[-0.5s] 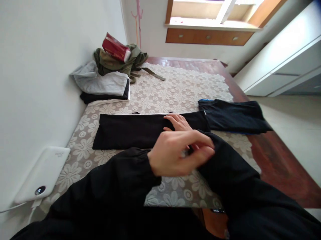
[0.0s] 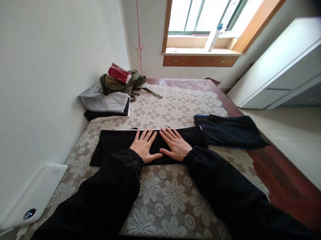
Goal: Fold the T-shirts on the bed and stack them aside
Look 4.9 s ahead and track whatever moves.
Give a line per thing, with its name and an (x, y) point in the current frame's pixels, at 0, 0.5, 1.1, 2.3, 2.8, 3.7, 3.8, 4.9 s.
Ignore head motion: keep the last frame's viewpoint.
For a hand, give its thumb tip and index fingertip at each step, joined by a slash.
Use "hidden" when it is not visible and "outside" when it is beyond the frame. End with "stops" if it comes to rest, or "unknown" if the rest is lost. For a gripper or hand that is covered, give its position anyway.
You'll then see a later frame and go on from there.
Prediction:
left hand: (162, 155)/(157, 133) (162, 155)/(156, 131) (160, 159)/(158, 132) (161, 160)/(159, 133) (161, 161)/(159, 133) (152, 156)/(149, 133) (146, 152)/(142, 132) unknown
right hand: (160, 150)/(159, 132) (156, 155)/(154, 135) (157, 164)/(154, 135) (166, 161)/(158, 139) (165, 161)/(158, 136) (169, 155)/(165, 135) (173, 153)/(169, 134) (202, 145)/(206, 142)

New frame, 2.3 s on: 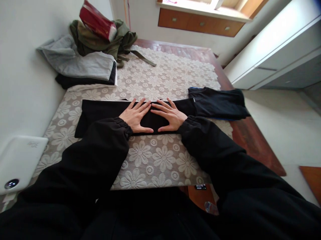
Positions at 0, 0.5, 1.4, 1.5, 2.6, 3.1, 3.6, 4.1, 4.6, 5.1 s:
left hand: (153, 131)/(152, 105) (153, 132)/(151, 104) (144, 127)/(140, 105) (137, 124)/(132, 103) unknown
right hand: (157, 132)/(150, 110) (157, 132)/(150, 108) (161, 126)/(157, 107) (164, 124)/(162, 106) (194, 115)/(197, 113) (194, 122)/(191, 108) (191, 125)/(189, 117) (200, 119)/(203, 116) (191, 118)/(199, 107) (190, 123)/(186, 113)

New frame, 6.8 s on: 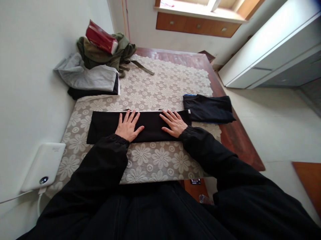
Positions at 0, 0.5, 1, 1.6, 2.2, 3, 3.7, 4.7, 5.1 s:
black T-shirt with white trim: (145, 125) (145, 125) (145, 125) (145, 125) (143, 127) (140, 126) (160, 124) (161, 125) (152, 123)
left hand: (143, 126)/(140, 113) (143, 126)/(139, 113) (143, 126)/(139, 113) (153, 137)/(149, 116) (108, 130)/(89, 121) (101, 127)/(87, 115) (146, 124)/(145, 111) (145, 127)/(143, 116) (133, 123)/(134, 113)

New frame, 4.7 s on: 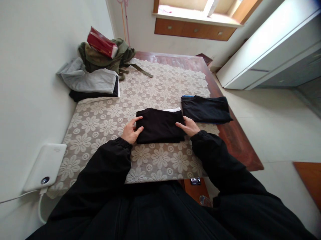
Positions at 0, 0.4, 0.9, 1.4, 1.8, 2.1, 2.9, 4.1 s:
black T-shirt with white trim: (160, 126) (151, 124) (149, 123) (149, 124) (149, 124) (149, 124) (153, 122) (152, 122)
left hand: (144, 127)/(142, 117) (133, 124)/(133, 114) (131, 122)/(131, 113) (133, 123)/(131, 113) (133, 123)/(131, 113) (133, 121)/(132, 113) (133, 130)/(134, 126) (137, 125)/(133, 111)
right hand: (175, 124)/(179, 123) (169, 125)/(171, 121) (167, 123)/(171, 112) (166, 125)/(167, 114) (164, 126)/(170, 110) (164, 127)/(171, 114) (168, 124)/(167, 118) (169, 125)/(164, 115)

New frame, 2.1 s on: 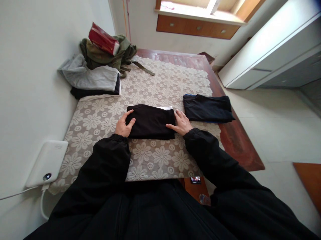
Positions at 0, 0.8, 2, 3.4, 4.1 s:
black T-shirt with white trim: (151, 122) (155, 120) (153, 120) (209, 106) (208, 107)
left hand: (134, 119)/(133, 111) (135, 127)/(135, 124) (138, 123)/(135, 109) (140, 121)/(137, 111) (142, 122)/(139, 114)
right hand: (165, 126)/(172, 112) (169, 122)/(169, 117) (170, 123)/(165, 113) (228, 107)/(224, 96) (225, 110)/(228, 97)

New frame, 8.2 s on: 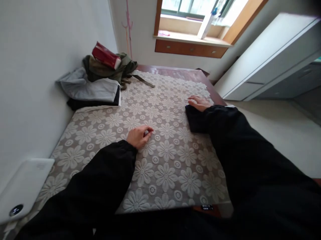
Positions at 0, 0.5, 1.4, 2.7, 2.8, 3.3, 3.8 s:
light grey T-shirt: (91, 88) (91, 88) (91, 88) (92, 75) (114, 71) (151, 121) (147, 121)
left hand: (152, 134)/(153, 132) (151, 133)/(153, 132) (152, 135)/(154, 132) (98, 72)/(101, 73) (101, 63)/(106, 65) (119, 108)/(117, 102) (137, 134)/(141, 122)

